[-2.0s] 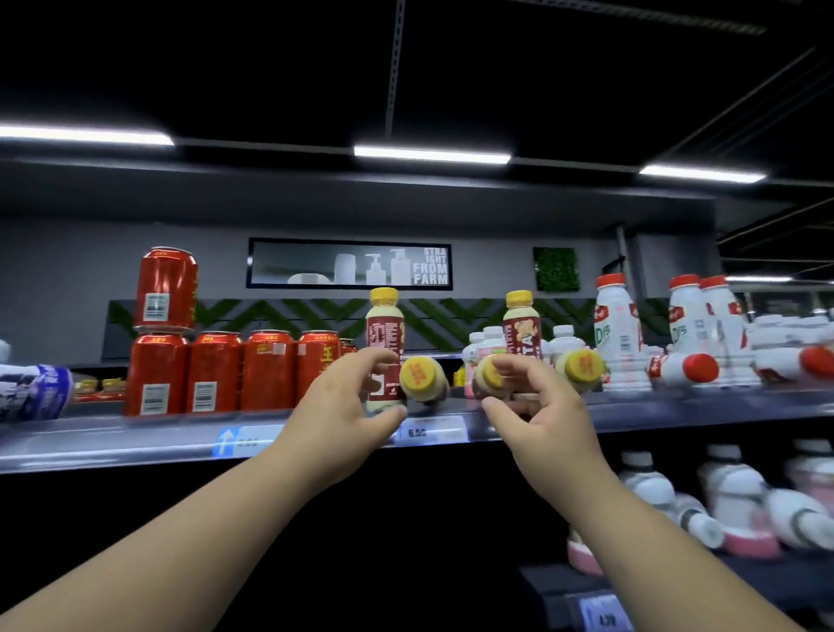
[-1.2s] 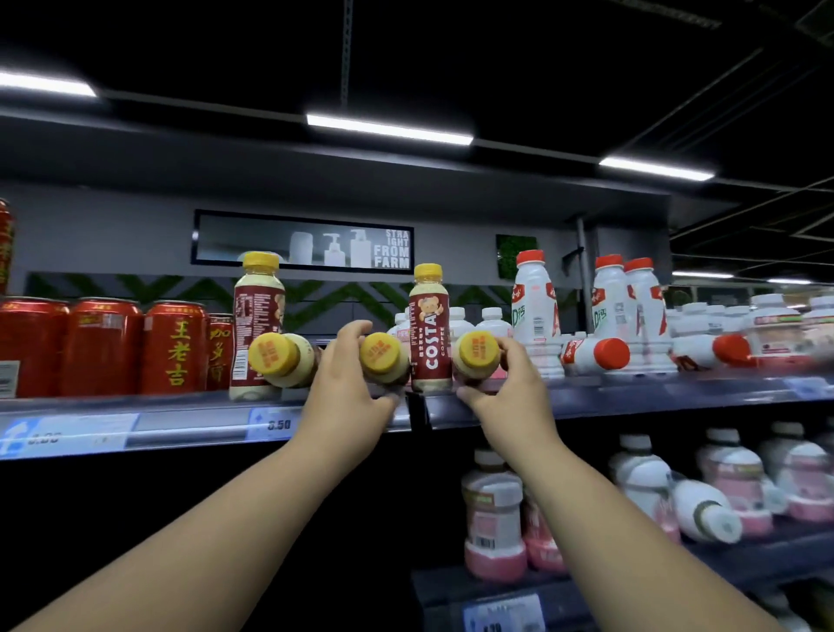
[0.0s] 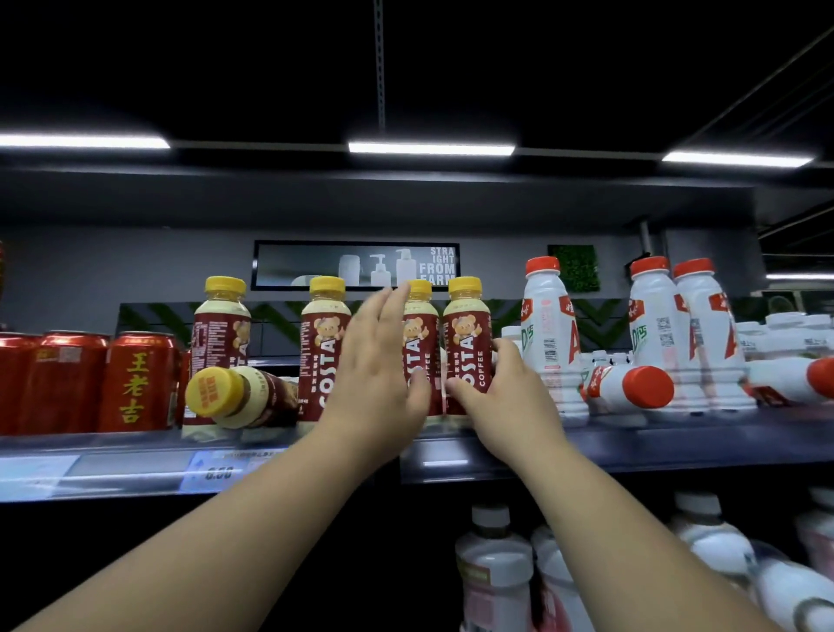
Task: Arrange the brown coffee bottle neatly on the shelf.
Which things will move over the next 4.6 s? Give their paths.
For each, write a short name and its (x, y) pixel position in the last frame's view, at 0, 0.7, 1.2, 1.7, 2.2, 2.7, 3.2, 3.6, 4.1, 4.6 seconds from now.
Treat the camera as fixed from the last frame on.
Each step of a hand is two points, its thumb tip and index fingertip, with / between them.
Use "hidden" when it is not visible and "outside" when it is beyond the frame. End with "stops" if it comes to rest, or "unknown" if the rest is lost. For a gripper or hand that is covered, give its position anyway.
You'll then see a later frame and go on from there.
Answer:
brown Costa coffee bottle: (242, 396) (242, 396) (242, 396) (244, 392) (306, 341) (303, 348) stops
brown Costa coffee bottle: (325, 352) (325, 352) (325, 352) (312, 350) (342, 349) (341, 352) (345, 351) stops
left hand: (418, 366)/(399, 279) (456, 400)/(417, 335) (379, 419)/(361, 336) (273, 420)/(231, 362) (327, 364)/(291, 313) (320, 380)/(277, 323) (312, 378)/(276, 332) (318, 380)/(264, 321) (325, 380)/(297, 345) (230, 393)/(167, 332)
right hand: (444, 376)/(479, 349) (467, 379)/(485, 356) (444, 374)/(466, 330) (292, 394)/(342, 364) (331, 392)/(380, 332) (330, 388)/(381, 331) (328, 389)/(379, 341) (330, 386)/(382, 338) (334, 389)/(377, 354) (330, 392)/(378, 346)

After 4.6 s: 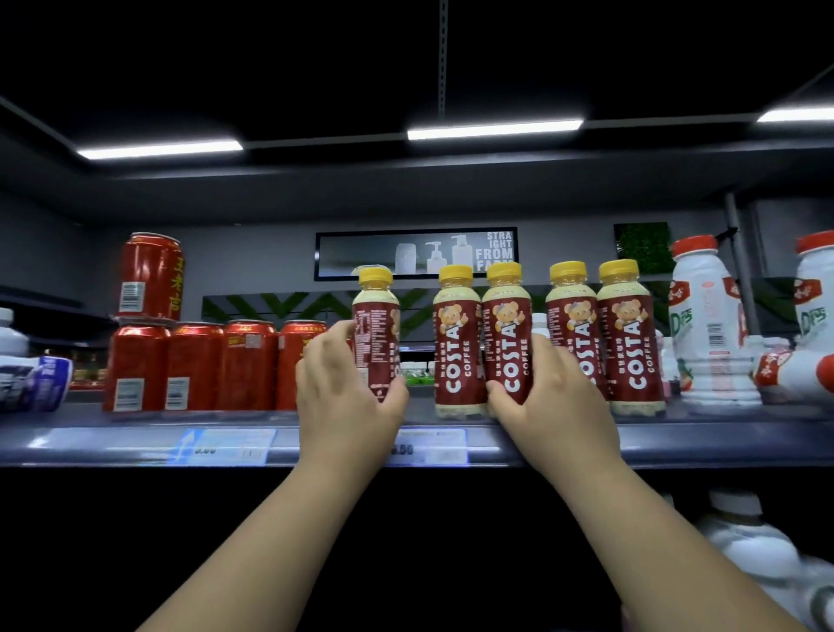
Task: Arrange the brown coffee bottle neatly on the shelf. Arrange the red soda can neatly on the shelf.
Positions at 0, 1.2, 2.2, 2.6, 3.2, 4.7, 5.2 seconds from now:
brown Costa coffee bottle: (377, 336) (409, 341) stops
red soda can: (300, 358) (300, 358) (323, 360) (325, 360) (329, 359) (303, 364) (303, 364)
red soda can: (248, 365) (248, 365) (266, 358) (278, 358) stops
left hand: (400, 376)/(345, 320) (342, 382)/(320, 331) (292, 380)/(246, 312) (296, 381)/(254, 328) (294, 377)/(258, 332) (142, 376)/(122, 337) (135, 400)/(130, 352)
right hand: (491, 376)/(529, 331) (424, 386)/(440, 343) (295, 382)/(361, 327) (301, 376)/(361, 324) (300, 377)/(362, 325) (155, 385)/(232, 319) (164, 374)/(224, 320)

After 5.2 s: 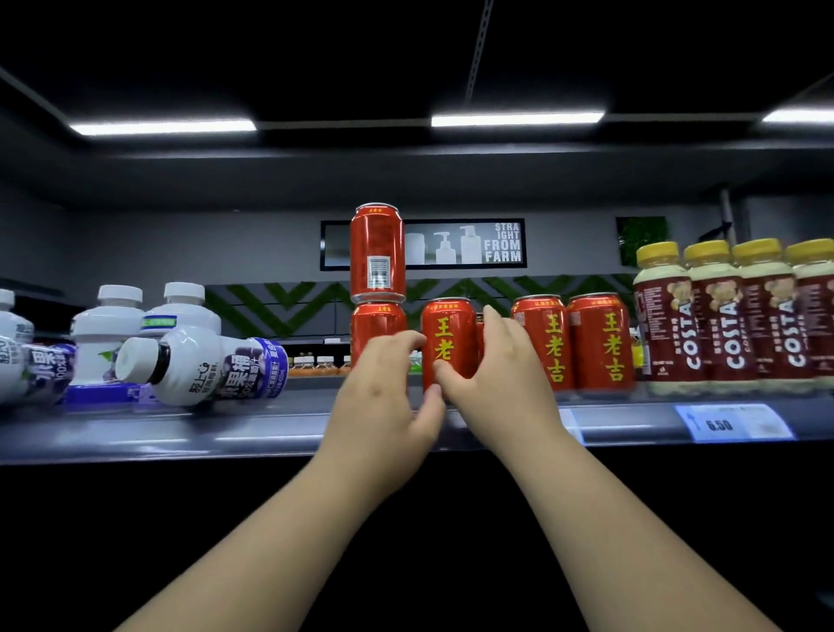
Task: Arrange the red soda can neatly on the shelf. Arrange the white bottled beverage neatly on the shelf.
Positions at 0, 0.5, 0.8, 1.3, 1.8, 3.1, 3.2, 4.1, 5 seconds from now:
red soda can: (448, 343) (469, 343) (485, 344) stops
red soda can: (375, 328) (375, 328) (375, 328) (382, 348) (353, 347) (349, 348) (354, 348) (371, 347) (371, 347)
red soda can: (377, 251) (377, 251) (377, 251) (377, 251) (350, 254) (405, 348) (420, 347) stops
left hand: (441, 382)/(425, 330) (498, 367)/(437, 312) (517, 364)/(458, 314) (418, 353)/(345, 297) (373, 364)/(345, 316) (369, 366)/(333, 323) (373, 365)/(337, 319) (374, 414)/(352, 347) (132, 405)/(125, 340)
right hand: (441, 354)/(487, 298) (579, 364)/(620, 303) (598, 361)/(633, 303) (512, 334)/(529, 292) (332, 285)/(359, 270) (407, 367)/(436, 316) (441, 367)/(463, 325) (445, 402)/(458, 341) (157, 409)/(174, 319)

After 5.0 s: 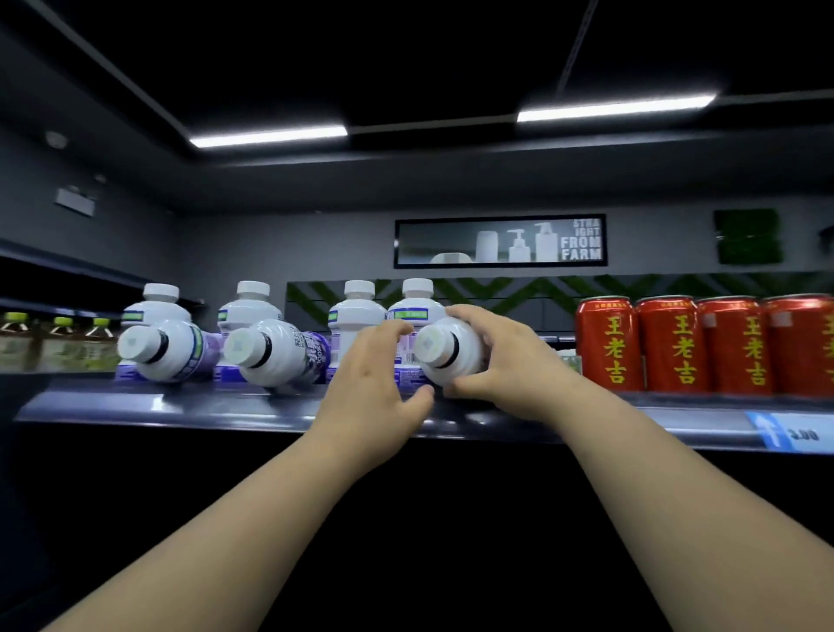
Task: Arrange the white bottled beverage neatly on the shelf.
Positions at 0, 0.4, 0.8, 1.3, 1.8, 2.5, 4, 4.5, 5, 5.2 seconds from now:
white and purple juice bottle: (450, 351) (499, 337) (506, 335) stops
white and purple juice bottle: (414, 319) (414, 319) (443, 333) stops
white and purple juice bottle: (276, 353) (276, 353) (276, 353) (276, 353) (276, 353) (276, 353) (308, 326) (298, 334) (301, 335) (308, 336)
left hand: (427, 388)/(416, 330) (441, 368)/(405, 313) (480, 360)/(417, 318) (454, 359)/(396, 308) (470, 359)/(415, 330) (464, 360)/(418, 324) (328, 350)/(278, 293) (321, 364)/(276, 297) (318, 359)/(275, 308) (310, 356)/(280, 314)
right hand: (444, 392)/(441, 311) (466, 350)/(510, 318) (479, 358)/(538, 300) (474, 368)/(540, 292) (477, 367)/(544, 289) (480, 366)/(546, 292) (327, 358)/(401, 301) (325, 366)/(388, 308) (325, 357)/(394, 303) (329, 357)/(397, 305)

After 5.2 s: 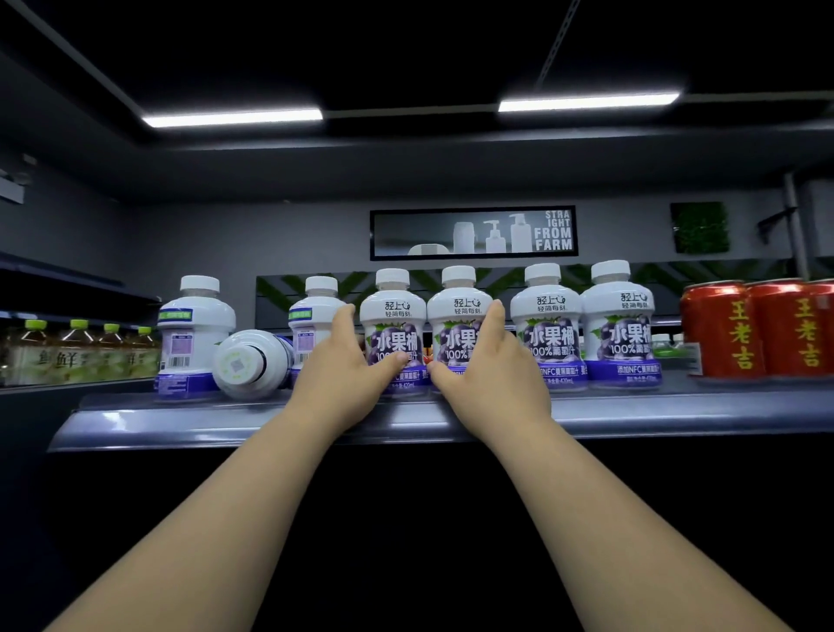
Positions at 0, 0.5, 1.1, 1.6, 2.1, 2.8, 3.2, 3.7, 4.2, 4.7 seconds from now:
white and purple juice bottle: (459, 328) (464, 329) (480, 327) stops
white and purple juice bottle: (392, 331) (395, 330) (411, 328) stops
white and purple juice bottle: (315, 326) (315, 326) (315, 326) (313, 334) (318, 333) (321, 333) (319, 333) (322, 334) (342, 325) (342, 325)
white and purple juice bottle: (252, 364) (252, 364) (252, 364) (246, 363) (211, 330) (253, 336) (249, 334) (251, 337) (259, 334) (274, 331)
left hand: (403, 353)/(356, 307) (410, 349)/(371, 322) (404, 353)/(369, 304) (247, 390)/(226, 351) (196, 286)/(193, 275) (269, 362)/(237, 316) (270, 361)/(221, 313) (266, 361)/(222, 310) (277, 364)/(234, 312) (229, 365)/(195, 309)
right hand: (431, 354)/(500, 294) (447, 356)/(504, 299) (462, 375)/(472, 337) (288, 356)/(339, 300) (277, 353)/(347, 313) (284, 360)/(363, 294) (277, 367)/(359, 293) (286, 368)/(354, 296) (329, 360)/(366, 318) (297, 381)/(311, 328)

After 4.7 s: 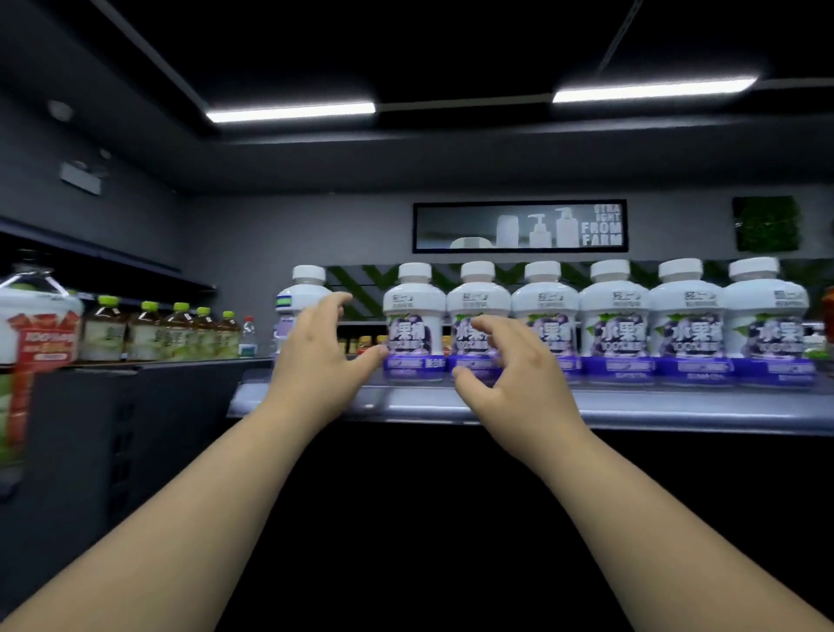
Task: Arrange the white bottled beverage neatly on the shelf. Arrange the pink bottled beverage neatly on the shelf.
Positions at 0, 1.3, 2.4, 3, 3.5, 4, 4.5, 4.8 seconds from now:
white and purple juice bottle: (302, 306) (355, 319) (349, 318) (349, 318) (349, 318) hidden hidden hidden
left hand: (382, 348)/(349, 295) (373, 342)/(328, 301) outside/(471, 523) outside unknown
right hand: (458, 365)/(465, 316) (397, 346)/(450, 284) (555, 619)/(553, 500) outside unknown

